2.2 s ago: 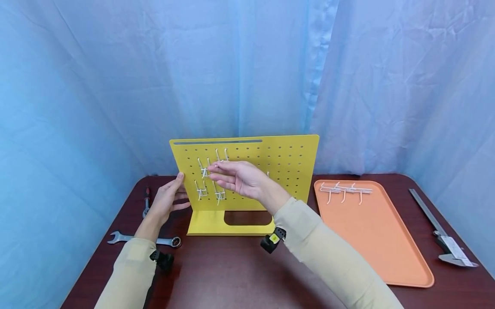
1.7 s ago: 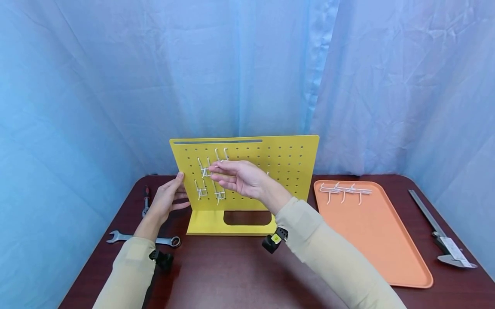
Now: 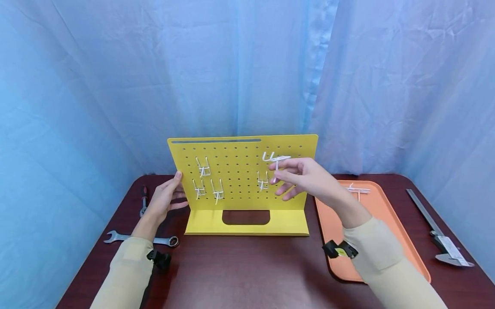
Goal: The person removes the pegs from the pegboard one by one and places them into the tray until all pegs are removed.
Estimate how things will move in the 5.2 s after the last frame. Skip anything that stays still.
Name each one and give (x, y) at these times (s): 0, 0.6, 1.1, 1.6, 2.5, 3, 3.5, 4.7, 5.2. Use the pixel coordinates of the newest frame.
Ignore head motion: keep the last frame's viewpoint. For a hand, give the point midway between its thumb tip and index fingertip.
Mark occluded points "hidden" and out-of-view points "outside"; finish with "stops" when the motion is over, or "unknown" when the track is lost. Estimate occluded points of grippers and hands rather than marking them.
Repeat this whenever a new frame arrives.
white pegboard hook: (277, 160) (316, 175) (331, 183) (333, 191) (331, 204) (331, 204) (330, 205) stops
right hand: (275, 171) (313, 186) (329, 192) (333, 198) (330, 212) (331, 211) (334, 211) (335, 185) (305, 176)

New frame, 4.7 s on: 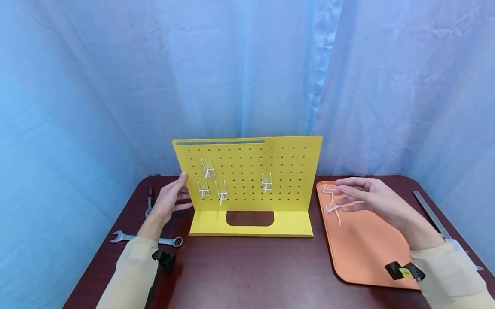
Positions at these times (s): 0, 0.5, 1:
right hand: (340, 187) (309, 177) (279, 172)

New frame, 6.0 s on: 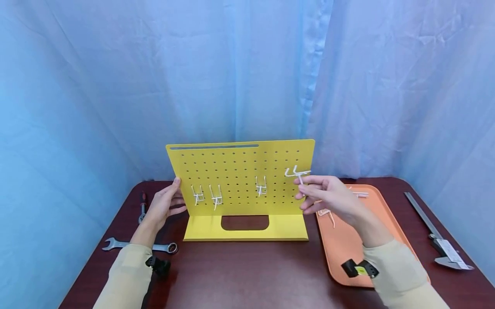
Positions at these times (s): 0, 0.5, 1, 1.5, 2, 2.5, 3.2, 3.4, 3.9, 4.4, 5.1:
white pegboard hook: (298, 174) (346, 184) (356, 202) (349, 212) stops
right hand: (300, 186) (345, 194) (355, 210) (352, 218) (353, 218) (357, 220) (350, 208) (341, 201) (312, 195) (279, 191) (262, 191)

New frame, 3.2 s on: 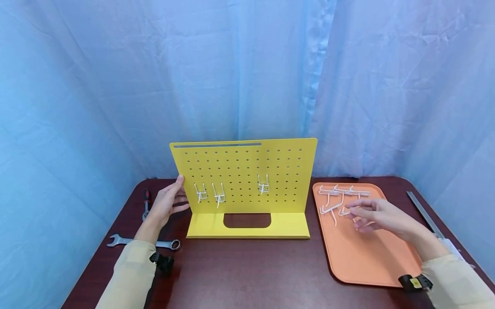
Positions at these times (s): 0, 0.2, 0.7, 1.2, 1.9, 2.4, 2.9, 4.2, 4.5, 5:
white pegboard hook: (263, 185) (263, 185) (263, 185) (263, 185) (263, 185) (263, 185) (263, 185) (263, 184) (265, 184) (283, 185)
right hand: (352, 207) (343, 200) (314, 194) (281, 189) (264, 189) (260, 189) (260, 189) (261, 189) (264, 190) (283, 193)

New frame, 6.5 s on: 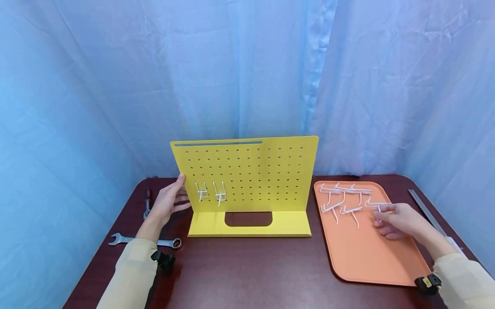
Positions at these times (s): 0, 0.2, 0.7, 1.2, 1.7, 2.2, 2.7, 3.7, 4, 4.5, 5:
right hand: (377, 212) (377, 212) (378, 212) (379, 214) (365, 206) (326, 194) (278, 190) (226, 197) (223, 198) stops

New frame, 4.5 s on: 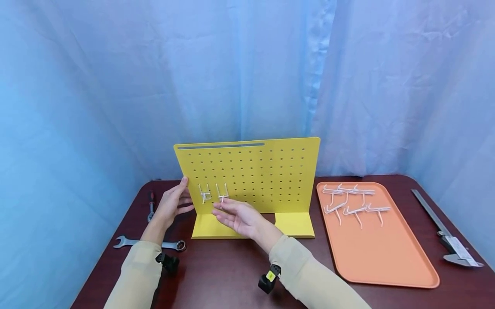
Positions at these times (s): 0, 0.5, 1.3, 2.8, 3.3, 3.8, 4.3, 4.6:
white pegboard hook: (224, 197) (223, 196) (222, 192) (331, 212) (348, 225) stops
right hand: (224, 201) (225, 202) (226, 201) (342, 221) (360, 233) (360, 233) (365, 235) (364, 233)

